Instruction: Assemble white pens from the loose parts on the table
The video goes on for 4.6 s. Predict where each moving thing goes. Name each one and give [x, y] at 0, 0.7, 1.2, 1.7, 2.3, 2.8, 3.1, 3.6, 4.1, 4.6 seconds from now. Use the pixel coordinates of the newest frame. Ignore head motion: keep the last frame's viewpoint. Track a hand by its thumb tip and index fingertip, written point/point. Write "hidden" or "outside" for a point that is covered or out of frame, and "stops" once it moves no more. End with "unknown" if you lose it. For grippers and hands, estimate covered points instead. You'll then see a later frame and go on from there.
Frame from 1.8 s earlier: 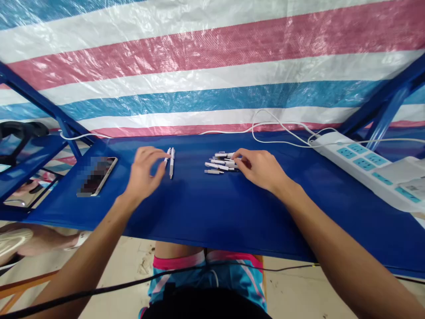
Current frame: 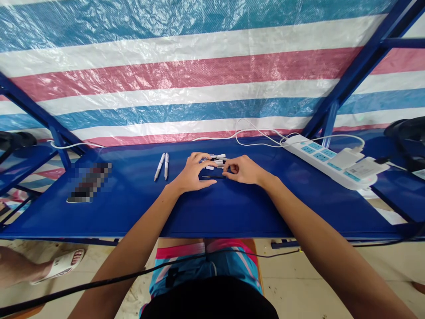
left hand: [216, 181]/[217, 167] [214, 181]/[211, 162] [211, 176]/[210, 163] [208, 170]/[209, 163] [208, 168]/[212, 166] [206, 167]/[209, 167] [209, 169]/[213, 167] [212, 173]/[214, 169] [215, 174]/[217, 170] [214, 173]/[218, 172]
right hand: [222, 174]/[224, 176] [223, 176]/[223, 177] [222, 172]/[221, 174] [227, 166]/[222, 167] [227, 168]/[222, 170] [227, 168]/[224, 169] stops

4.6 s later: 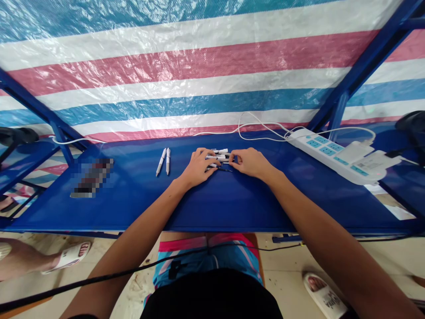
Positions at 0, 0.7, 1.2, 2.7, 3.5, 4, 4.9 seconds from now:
left hand: [216, 168]/[220, 167] [217, 167]/[218, 168] [217, 164]/[219, 166] [213, 161]/[215, 163] [217, 164]/[218, 166] [219, 165]/[219, 165] [216, 159]/[216, 162]
right hand: [231, 163]/[228, 164] [232, 163]/[229, 164] [231, 164]/[229, 165] [222, 161]/[222, 165] [216, 167]/[220, 165] [214, 164]/[219, 164] [216, 162]/[214, 163]

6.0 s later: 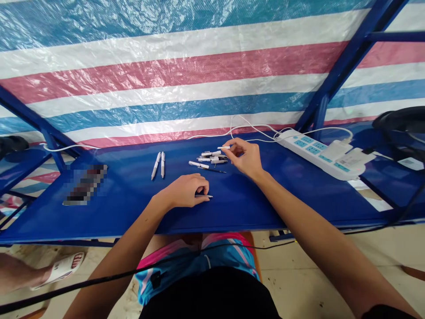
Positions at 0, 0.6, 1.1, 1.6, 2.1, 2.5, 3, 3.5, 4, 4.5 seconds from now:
grey pen grip section with tip: [206, 196] [221, 168] [215, 169] stops
small white pen clicker piece: [224, 148] [225, 148] [224, 148] [223, 150] [222, 152] [219, 154] [216, 158] [214, 160] [214, 162] hidden
left hand: [210, 197]/[201, 198] [223, 170]/[220, 169] [204, 158]/[206, 160] [195, 162]/[201, 164] [196, 162]/[197, 164] [200, 160]/[205, 158] [203, 163]/[208, 161] stops
right hand: [220, 149]/[222, 150] [219, 149]/[222, 151] [220, 149]/[222, 151] [219, 151]/[221, 152] [217, 152]/[220, 154] [215, 155]/[218, 157] [211, 160]/[213, 161] [210, 161]/[209, 162] [208, 164]/[207, 164] [214, 157]/[215, 160]

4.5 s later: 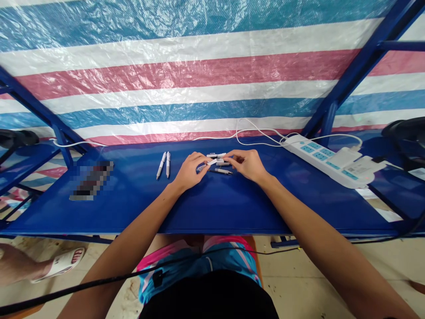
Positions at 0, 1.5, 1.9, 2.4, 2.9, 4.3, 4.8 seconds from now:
thin dark ink refill: hidden [212, 171] [212, 172] [212, 178] [212, 180] [223, 156] [225, 153]
left hand: [209, 165]/[213, 163] [203, 160]/[205, 158] [204, 159]/[205, 158] [204, 160]/[205, 159] [203, 160]/[205, 159] [205, 163]/[209, 162] [205, 163]/[209, 163]
right hand: [220, 158]/[221, 162] [223, 174]/[222, 175] [223, 175]/[222, 176] [225, 179]/[222, 181] [223, 184]/[221, 184] [224, 161]/[224, 157] [225, 153]/[223, 151]

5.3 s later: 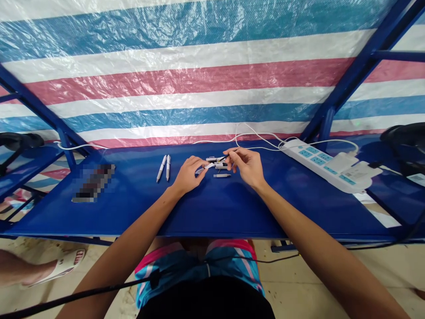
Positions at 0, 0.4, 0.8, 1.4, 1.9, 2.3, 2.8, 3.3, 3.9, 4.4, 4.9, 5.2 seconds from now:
thin dark ink refill: [226, 156] [227, 155] [223, 160] [220, 164] [219, 165] [218, 164] [217, 162] [210, 152] [211, 152] [211, 153] [211, 153] [215, 157]
right hand: [228, 150]/[224, 160] [231, 148]/[226, 156] [222, 157]/[217, 161] [216, 165]/[212, 165] [215, 164]/[213, 169] [214, 166]/[213, 172] [216, 164]/[213, 165] [226, 170]/[214, 172] [228, 172]/[220, 174] [230, 173]/[228, 176] [229, 171]/[230, 172] [223, 168]/[229, 168]

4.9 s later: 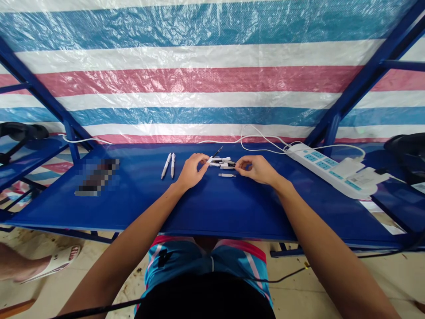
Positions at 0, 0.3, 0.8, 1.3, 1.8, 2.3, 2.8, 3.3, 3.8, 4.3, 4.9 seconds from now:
grey pen grip section with tip: [227, 175] [227, 175] [227, 175] [227, 175] [227, 175] [227, 175] [227, 175] [227, 175] [227, 167] [231, 162] [227, 160]
thin dark ink refill: [218, 152] [221, 156] [224, 161] [224, 162] [224, 163] [224, 164] [224, 161] [219, 155] [219, 157] [220, 159] [218, 161]
right hand: [236, 170]/[236, 172] [230, 166]/[236, 167] [232, 159]/[231, 161] [231, 159]/[228, 161] [228, 161]/[226, 163] [226, 163]/[225, 166] [229, 159]/[227, 161] [223, 178]/[221, 176] [226, 168]/[224, 168] [229, 162]/[229, 162] [228, 163]/[228, 164]

